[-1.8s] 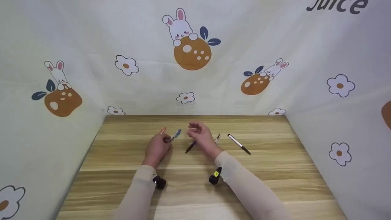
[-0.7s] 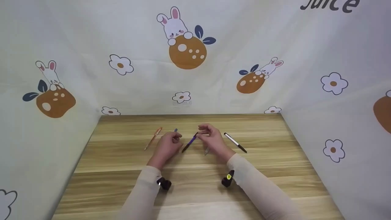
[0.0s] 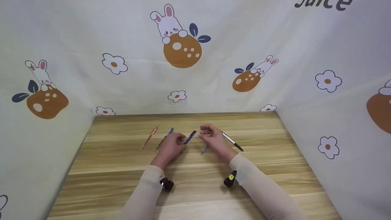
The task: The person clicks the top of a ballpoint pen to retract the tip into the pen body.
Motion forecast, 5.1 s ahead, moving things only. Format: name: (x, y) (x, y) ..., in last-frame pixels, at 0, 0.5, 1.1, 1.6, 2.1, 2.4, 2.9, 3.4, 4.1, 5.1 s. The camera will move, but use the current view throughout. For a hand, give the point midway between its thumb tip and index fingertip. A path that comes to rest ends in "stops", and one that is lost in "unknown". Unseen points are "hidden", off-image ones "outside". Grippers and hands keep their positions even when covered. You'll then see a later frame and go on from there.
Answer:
purple pen with black grip: (188, 141) (188, 140) (188, 140) (188, 139) (189, 136) (191, 135) (192, 135) (192, 135) (194, 137) (196, 138)
left hand: (183, 144) (183, 146) (183, 146) (182, 145) (185, 142) (187, 141) (188, 142) (188, 142) (191, 145) (194, 145)
right hand: (197, 133) (197, 133) (197, 135) (198, 135) (200, 130) (197, 128) (193, 126) stops

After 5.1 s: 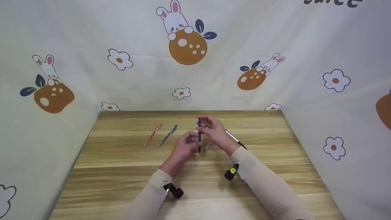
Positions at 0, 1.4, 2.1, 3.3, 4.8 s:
purple pen with black grip: (199, 135) (194, 134) (188, 134) (182, 133) (181, 135)
left hand: (198, 142) (191, 142) (185, 142) (178, 139) (176, 141)

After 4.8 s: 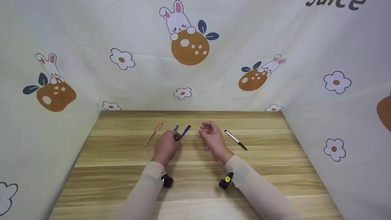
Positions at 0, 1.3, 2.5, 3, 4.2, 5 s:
clear white pen: (206, 149) (206, 149) (215, 136) (214, 136) stops
left hand: (177, 141) (196, 140) (208, 142) (208, 144) (210, 141) (211, 140)
right hand: (198, 129) (219, 131) (224, 134) (224, 134) (222, 130) (214, 127)

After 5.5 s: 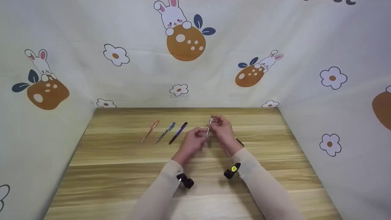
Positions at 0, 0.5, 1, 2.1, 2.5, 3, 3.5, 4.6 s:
clear white pen: (208, 131) (205, 132) (203, 132) (202, 132) (202, 132) (200, 132) (197, 131) (192, 131)
left hand: (204, 137) (202, 137) (201, 138) (200, 138) (200, 139) (198, 138) (193, 139) (188, 139)
right hand: (207, 123) (201, 122) (198, 122) (198, 121) (198, 121) (197, 122) (196, 124) (199, 126)

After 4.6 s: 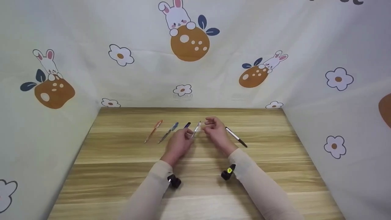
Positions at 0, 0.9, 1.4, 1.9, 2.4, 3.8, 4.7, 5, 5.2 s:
left hand: (191, 139) (189, 138) (190, 138) (189, 139) (188, 138) (199, 137) (198, 139) stops
right hand: (202, 126) (204, 126) (204, 127) (205, 128) (209, 129) (232, 135) (235, 140) stops

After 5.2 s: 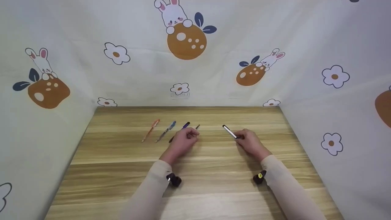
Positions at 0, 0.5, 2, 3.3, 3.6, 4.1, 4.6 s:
white and black pen: (233, 134) (233, 135) (205, 138) (201, 139) stops
left hand: (195, 139) (195, 139) (199, 129) stops
right hand: (232, 139) (232, 139) (204, 144) (199, 145) stops

